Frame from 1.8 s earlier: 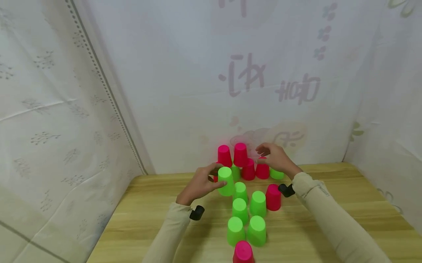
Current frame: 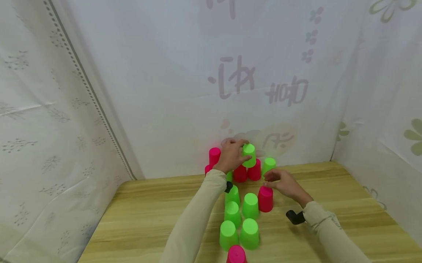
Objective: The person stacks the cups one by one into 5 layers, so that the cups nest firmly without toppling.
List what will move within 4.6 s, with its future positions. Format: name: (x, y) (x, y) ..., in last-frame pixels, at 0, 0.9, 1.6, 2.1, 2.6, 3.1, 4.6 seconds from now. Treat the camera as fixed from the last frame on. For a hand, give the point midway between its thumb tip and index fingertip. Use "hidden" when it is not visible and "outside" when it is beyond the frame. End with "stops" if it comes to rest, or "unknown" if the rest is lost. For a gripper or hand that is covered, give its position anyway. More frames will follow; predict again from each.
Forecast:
pink plastic cup: (265, 199) (265, 199) (265, 199) (266, 198) (267, 189) (266, 171) (264, 155)
left hand: (246, 150) (241, 152) (239, 148) (234, 161) (223, 196) (224, 208) (227, 212)
right hand: (259, 181) (260, 185) (260, 193) (260, 193) (262, 182) (261, 164) (260, 147)

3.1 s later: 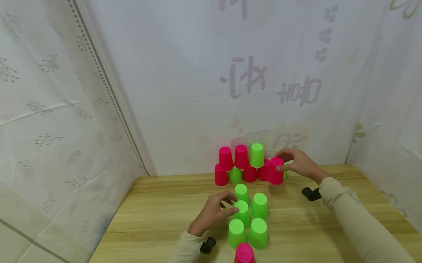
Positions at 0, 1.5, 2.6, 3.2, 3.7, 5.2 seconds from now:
pink plastic cup: (276, 171) (274, 155) stops
green plastic cup: (242, 212) (241, 212) (223, 196) (224, 177) (226, 167) (232, 141)
left hand: (233, 206) (236, 210) (218, 193) (218, 173) (219, 162) (226, 135)
right hand: (271, 164) (270, 147) (280, 146) (281, 154) (275, 165) (256, 219)

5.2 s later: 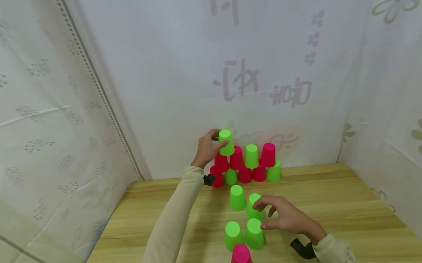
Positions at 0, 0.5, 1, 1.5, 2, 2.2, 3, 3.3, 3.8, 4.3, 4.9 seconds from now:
green plastic cup: (255, 234) (254, 233) (254, 234) (254, 234) (254, 233) (255, 230) (255, 209) (255, 191) (249, 163) (245, 146) (243, 140)
left hand: (221, 137) (221, 136) (217, 141) (214, 163) (225, 204) (226, 213) (226, 226) (226, 228) (229, 234) stops
right hand: (251, 219) (249, 228) (249, 231) (248, 231) (249, 229) (250, 226) (251, 202) (250, 185) (243, 155) (241, 140) (238, 132)

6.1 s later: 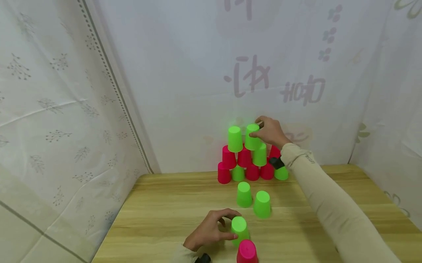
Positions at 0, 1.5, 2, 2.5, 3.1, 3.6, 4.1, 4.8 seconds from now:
green plastic cup: (240, 230) (243, 186) (253, 171) (261, 151) (269, 140) (270, 137) stops
left hand: (235, 229) (238, 182) (249, 164) (256, 144) (264, 134) (266, 131) stops
right hand: (248, 129) (261, 176) (259, 190) (259, 197) (257, 200) stops

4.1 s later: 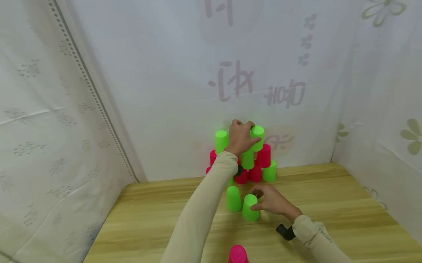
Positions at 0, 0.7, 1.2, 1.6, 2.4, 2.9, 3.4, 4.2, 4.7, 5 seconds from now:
green plastic cup: (251, 208) (250, 208) (250, 208) (250, 207) (249, 196) (249, 178) (246, 153) (246, 121) stops
left hand: (254, 132) (251, 133) (249, 130) (245, 147) (239, 217) (234, 251) (235, 260) (235, 262) stops
right hand: (245, 204) (245, 203) (244, 203) (244, 202) (242, 191) (242, 171) (242, 144) (240, 111) stops

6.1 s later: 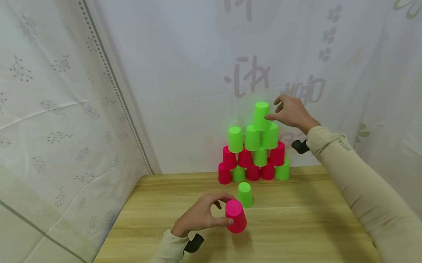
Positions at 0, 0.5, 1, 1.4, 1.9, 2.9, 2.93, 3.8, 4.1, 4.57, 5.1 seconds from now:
pink plastic cup: (235, 216) (233, 184) (235, 148) (239, 129) (240, 118) stops
left hand: (231, 213) (229, 180) (231, 142) (233, 122) (234, 111) (238, 111) (238, 111) (230, 119) (220, 130) (212, 169) (216, 199)
right hand: (265, 111) (280, 124) (271, 149) (260, 169) (251, 189) (250, 193) (250, 193) (245, 191) (243, 191) (241, 190) (239, 190)

